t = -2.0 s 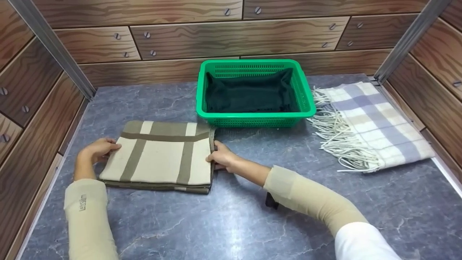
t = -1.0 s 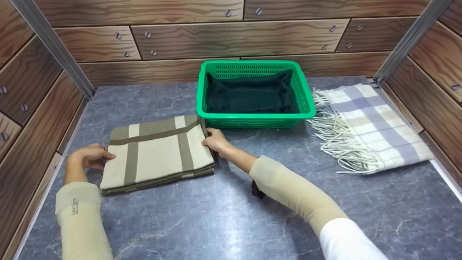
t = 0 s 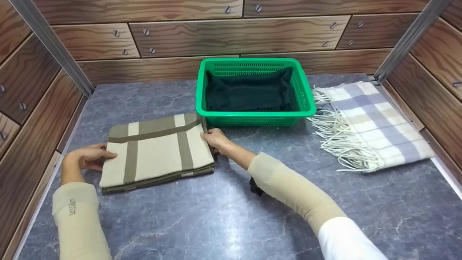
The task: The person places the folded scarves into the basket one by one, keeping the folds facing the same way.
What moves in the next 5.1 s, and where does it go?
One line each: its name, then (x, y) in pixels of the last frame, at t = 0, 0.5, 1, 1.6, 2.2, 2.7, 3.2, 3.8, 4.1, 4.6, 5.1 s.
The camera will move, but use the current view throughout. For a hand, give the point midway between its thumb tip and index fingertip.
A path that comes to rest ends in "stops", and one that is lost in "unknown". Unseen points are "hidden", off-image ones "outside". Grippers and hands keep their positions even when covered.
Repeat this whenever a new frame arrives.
brown and cream plaid scarf: (157, 152) (156, 152) (153, 150) (146, 148) (134, 145) (133, 136) (148, 125) (173, 115) (182, 111) (193, 107) (205, 103)
left hand: (124, 154) (127, 155) (124, 152) (116, 146) (100, 140) (99, 132) (112, 120) (134, 109) (143, 106) (154, 101) (165, 97)
right hand: (211, 137) (213, 140) (208, 137) (203, 134) (194, 131) (195, 120) (207, 110) (227, 101) (235, 98) (245, 95) (256, 92)

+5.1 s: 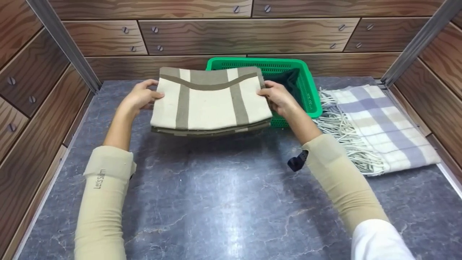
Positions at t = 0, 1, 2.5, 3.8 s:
brown and cream plaid scarf: (211, 102) (235, 90) (259, 83) (257, 94)
left hand: (172, 95) (197, 83) (223, 72) (228, 89)
right hand: (262, 93) (284, 84) (307, 76) (305, 87)

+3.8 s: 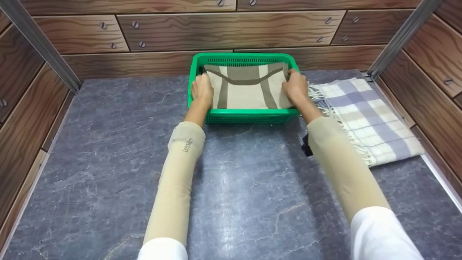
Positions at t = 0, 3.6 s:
white and lavender fringed plaid scarf: (362, 121) (359, 144)
left hand: (215, 86) (304, 133)
right hand: (292, 82) (403, 175)

